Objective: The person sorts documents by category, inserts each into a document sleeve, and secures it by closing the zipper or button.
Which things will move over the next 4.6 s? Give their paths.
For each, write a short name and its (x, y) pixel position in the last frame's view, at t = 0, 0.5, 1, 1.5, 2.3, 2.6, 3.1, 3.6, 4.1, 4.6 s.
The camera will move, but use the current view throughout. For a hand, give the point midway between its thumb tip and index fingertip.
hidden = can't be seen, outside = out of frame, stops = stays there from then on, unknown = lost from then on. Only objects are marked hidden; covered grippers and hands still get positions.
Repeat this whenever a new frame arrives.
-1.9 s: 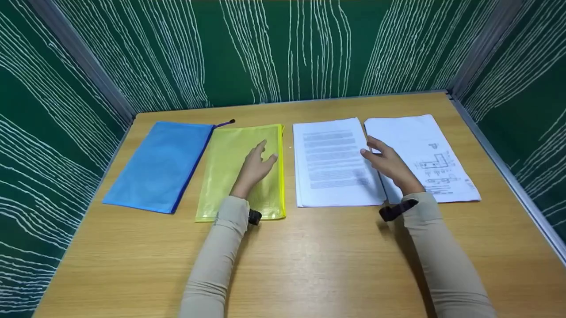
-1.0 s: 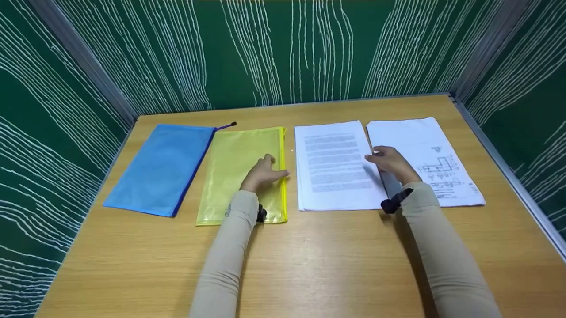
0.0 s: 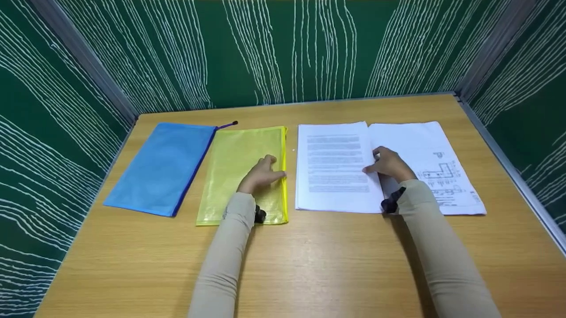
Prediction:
stack of printed text pages: (337, 167) (337, 167) (338, 167) (338, 163) (330, 162) (327, 162) (323, 160) stops
right hand: (379, 161) (378, 161) (382, 159) (384, 154) (376, 153) (374, 151) (369, 150) (366, 148) stops

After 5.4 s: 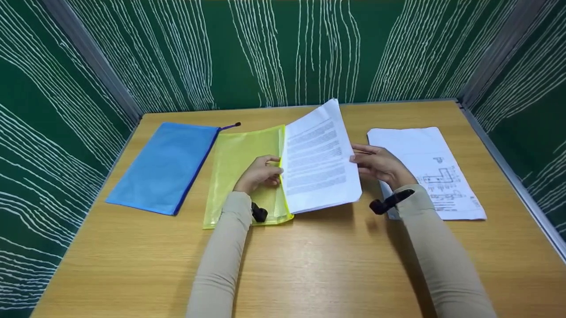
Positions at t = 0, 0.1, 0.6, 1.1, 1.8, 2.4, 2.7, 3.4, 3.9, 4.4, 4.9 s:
stack of printed text pages: (316, 162) (316, 162) (312, 163) (307, 165) (295, 166) (288, 169) (285, 170) (278, 171) (274, 171) (270, 172) (266, 173)
right hand: (361, 150) (360, 151) (358, 153) (351, 157) (341, 159) (335, 161) (332, 163) (325, 164) (320, 164) (315, 166) (312, 167)

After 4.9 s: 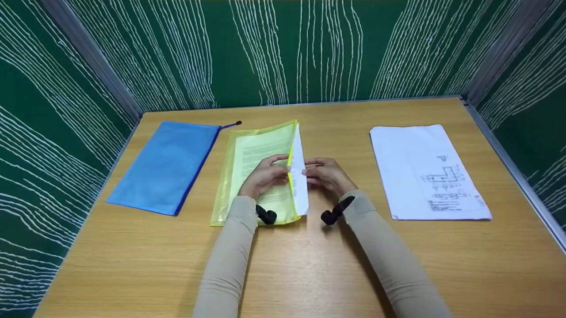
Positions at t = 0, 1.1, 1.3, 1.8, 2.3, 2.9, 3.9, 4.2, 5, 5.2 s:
left hand: (302, 161) (305, 163) (306, 164) (308, 167) (312, 165) (300, 142) (302, 148) unknown
right hand: (314, 166) (308, 171) (309, 171) (319, 166) (330, 159) (331, 150) (325, 138) (319, 136) (312, 133) (314, 133)

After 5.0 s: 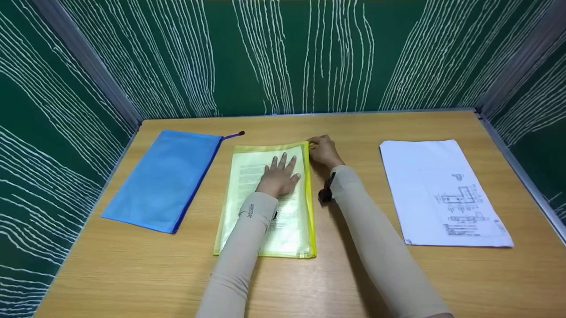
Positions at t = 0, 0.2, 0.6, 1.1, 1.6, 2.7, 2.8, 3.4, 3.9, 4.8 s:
right hand: (318, 146) (320, 146) (324, 148) (331, 149) (333, 153) (334, 159) (334, 160) (336, 165) (338, 167) (338, 172)

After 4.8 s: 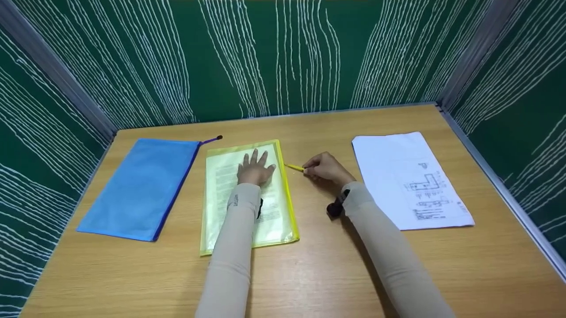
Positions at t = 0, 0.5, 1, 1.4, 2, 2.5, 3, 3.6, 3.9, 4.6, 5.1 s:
right hand: (315, 169) (316, 173) (317, 178) (318, 182) (322, 191) (333, 203) (343, 211) (350, 221) (352, 225) (350, 224) (344, 215)

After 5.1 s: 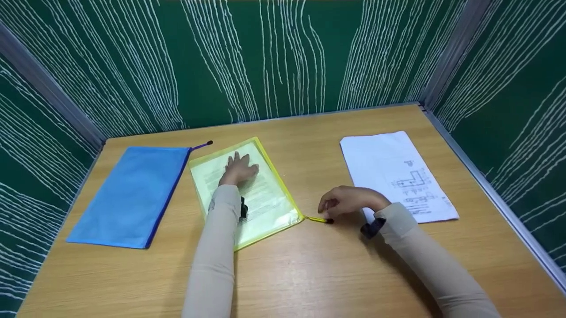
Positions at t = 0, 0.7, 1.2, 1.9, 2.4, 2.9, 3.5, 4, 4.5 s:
yellow zipper document sleeve: (242, 193) (242, 193) (243, 194) (244, 194) (248, 193) (251, 195) (266, 192) (284, 188) (296, 184)
stack of printed text pages: (242, 193) (242, 193) (242, 193) (244, 194) (247, 194) (250, 196) (265, 194) (282, 189) (295, 185)
left hand: (264, 157) (241, 152) (211, 164) (205, 170) (211, 182) (224, 179) (238, 173) (254, 167) (267, 165)
right hand: (333, 213) (322, 183) (312, 173) (296, 180) (296, 182) (297, 182) (311, 178) (329, 175) (342, 171)

